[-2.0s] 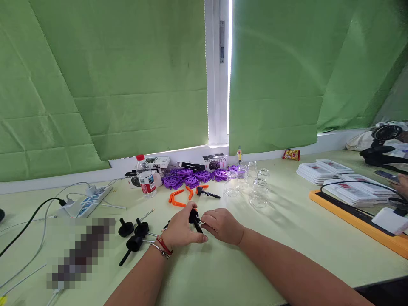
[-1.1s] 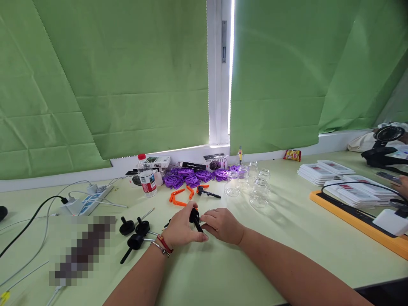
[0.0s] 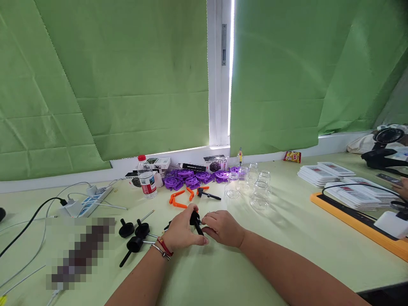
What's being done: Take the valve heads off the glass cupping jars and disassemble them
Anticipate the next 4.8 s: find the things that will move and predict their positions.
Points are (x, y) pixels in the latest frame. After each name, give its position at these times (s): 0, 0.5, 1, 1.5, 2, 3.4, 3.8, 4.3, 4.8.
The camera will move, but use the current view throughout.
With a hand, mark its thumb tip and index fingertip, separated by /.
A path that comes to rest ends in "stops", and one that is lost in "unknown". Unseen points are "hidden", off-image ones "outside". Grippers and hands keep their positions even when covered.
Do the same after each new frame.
black valve head assembly: (196, 222) (196, 217) (200, 201) (205, 201) (203, 201) (209, 193) stops
left hand: (206, 242)/(200, 214) (205, 238)/(199, 203) (205, 225)/(189, 190) (181, 211)/(172, 193) (180, 213)/(172, 195) (174, 215)/(168, 200) (168, 211)/(169, 204) (183, 218)/(180, 216) (170, 212)/(173, 209)
right hand: (204, 229)/(205, 228) (196, 225)/(200, 239) (204, 214)/(207, 222) (215, 204)/(213, 204) (214, 203)/(215, 205) (218, 197)/(218, 199) (220, 195)/(218, 196) (202, 208)/(199, 209) unknown

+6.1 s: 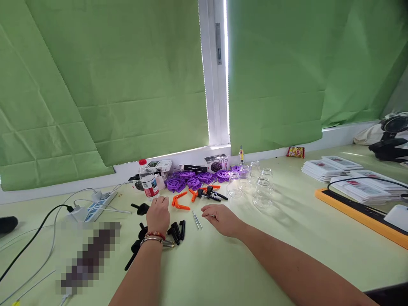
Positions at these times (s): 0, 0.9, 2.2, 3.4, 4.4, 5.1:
black valve head with rod: (142, 209) (196, 221) (167, 204) (186, 208) (190, 216) (177, 207)
orange plastic lever: (181, 207) hidden (202, 192) (206, 197) (198, 210) (185, 200)
left hand: (163, 205)/(169, 200) (189, 201)/(185, 199) (177, 199)/(170, 198) (194, 207)/(191, 201) (189, 204)/(194, 203) (174, 198)/(180, 198)
right hand: (209, 216)/(201, 218) (195, 235)/(191, 215) (206, 197)/(208, 197) (215, 207)/(214, 204) (208, 220)/(204, 212) (211, 228)/(210, 235)

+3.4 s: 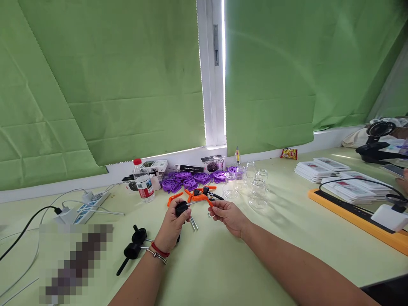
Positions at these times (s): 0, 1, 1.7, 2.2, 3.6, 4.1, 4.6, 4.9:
black valve head with rod: (182, 209) (186, 217) (173, 208) (176, 209) (198, 227) (176, 209) (172, 207) (172, 207)
orange plastic lever: (203, 198) (194, 211) (181, 201) (183, 201) (203, 222) (184, 200) (177, 198) (176, 199)
left hand: (191, 208)/(187, 202) (185, 205)/(190, 204) (169, 199)/(176, 199) (173, 199)/(179, 199) (195, 211)/(202, 218) (175, 201)/(180, 200) (169, 204)/(173, 200) (169, 204)/(173, 200)
right hand: (211, 208)/(210, 205) (204, 221)/(200, 213) (207, 229)/(206, 236) (211, 226)/(206, 230) (198, 214)/(193, 219) (203, 209)/(196, 208) (185, 243)/(177, 236) (185, 240)/(181, 234)

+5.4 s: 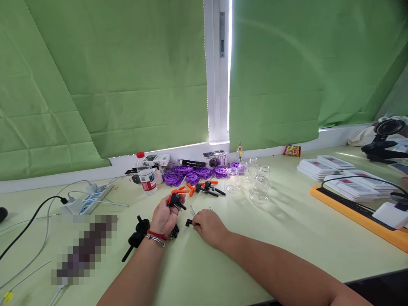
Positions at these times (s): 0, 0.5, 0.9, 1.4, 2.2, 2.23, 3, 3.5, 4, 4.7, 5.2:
black valve head with rod: (175, 200) (179, 202) (182, 201) (184, 200) (183, 196) (183, 196) (189, 199) (194, 207) (198, 211) (192, 206) (192, 208)
black plastic handle: (190, 223) (198, 215) (199, 212) (201, 210) (194, 208) (194, 207) (198, 209) (201, 218) (202, 221) (199, 217) (199, 219)
left hand: (171, 197)/(176, 192) (177, 197)/(182, 194) (178, 198)/(183, 194) (180, 197)/(183, 194) (187, 200)/(182, 189) (187, 200)/(182, 190) (206, 220)/(188, 189) (206, 221)/(193, 191) (207, 225)/(197, 193) (208, 220)/(190, 191) (208, 223)/(192, 195)
right hand: (196, 226)/(194, 228) (198, 220)/(195, 218) (200, 216)/(197, 214) (201, 213)/(199, 211) (195, 212)/(197, 214) (195, 212)/(197, 214) (197, 210)/(202, 216) (196, 210)/(201, 219) (195, 214)/(202, 220) (214, 197)/(213, 200) (213, 211)/(212, 210)

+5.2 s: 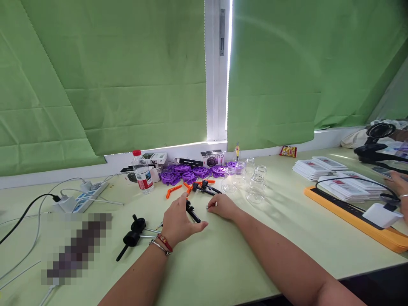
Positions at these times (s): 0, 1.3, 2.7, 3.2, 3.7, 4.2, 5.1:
small silver screw: (207, 209) (197, 215) hidden hidden hidden hidden hidden
left hand: (204, 222)/(189, 194) (205, 229)/(194, 197) (205, 236)/(197, 202) (205, 236)/(197, 202) (204, 236)/(197, 203) stops
right hand: (209, 209)/(208, 209) (200, 217)/(195, 219) (195, 219)/(197, 223) stops

